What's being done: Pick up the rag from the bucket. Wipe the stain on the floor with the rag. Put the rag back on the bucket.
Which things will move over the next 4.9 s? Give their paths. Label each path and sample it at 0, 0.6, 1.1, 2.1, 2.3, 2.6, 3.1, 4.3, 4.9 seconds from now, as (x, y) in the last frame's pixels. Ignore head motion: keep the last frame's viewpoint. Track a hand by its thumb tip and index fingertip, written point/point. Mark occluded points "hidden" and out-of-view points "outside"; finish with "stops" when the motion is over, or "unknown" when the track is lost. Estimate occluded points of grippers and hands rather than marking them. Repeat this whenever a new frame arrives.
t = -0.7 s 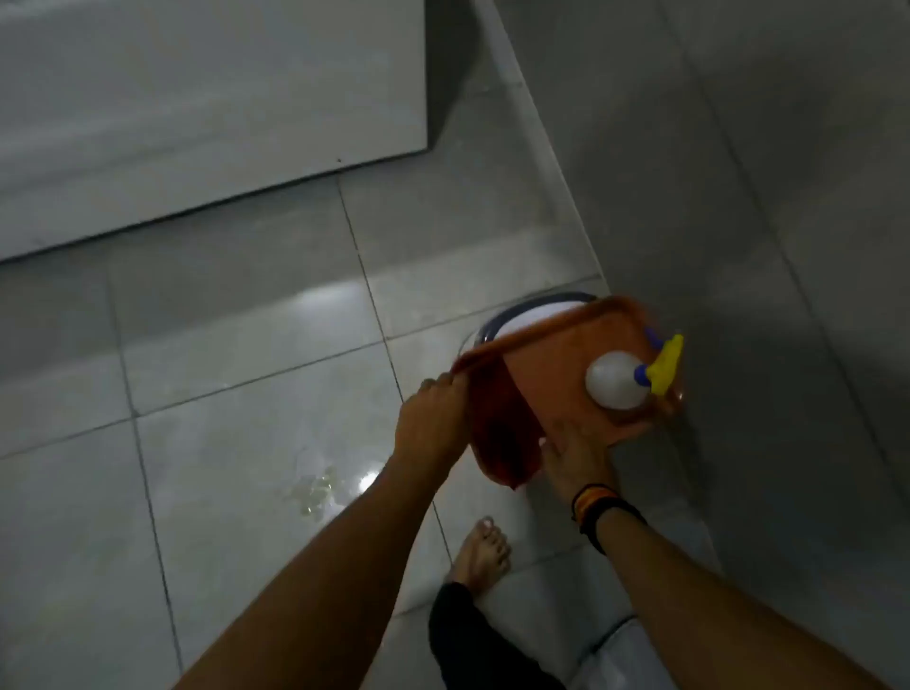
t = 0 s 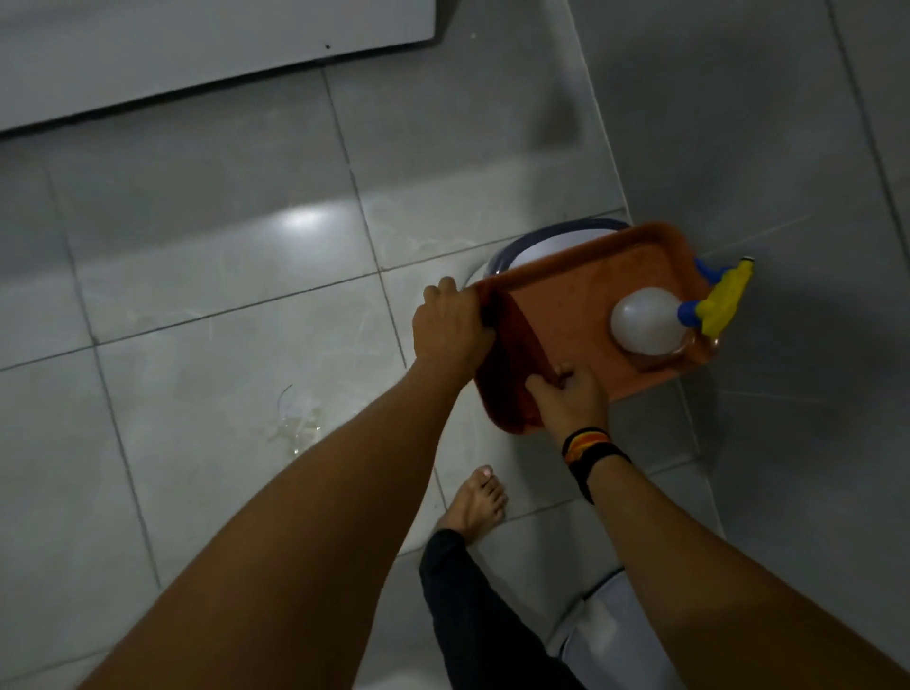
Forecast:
red folded rag: (513, 359) (301, 566) (357, 491) (261, 432) (305, 471) (265, 395) (274, 371) (297, 473) (283, 529)
left hand: (483, 322)/(471, 306) (259, 586)/(258, 573) (304, 553)/(222, 532) (277, 516)/(196, 492) (275, 515)/(192, 492) (277, 516)/(194, 493) (277, 518)/(193, 494) (242, 514)/(211, 492) (263, 537)/(266, 521)
right hand: (531, 382)/(546, 380) (339, 540)/(360, 523) (352, 488)/(378, 457) (248, 449)/(253, 416) (306, 489)/(299, 456) (253, 404)/(270, 373) (263, 376)/(282, 348) (304, 448)/(331, 416) (283, 537)/(292, 534)

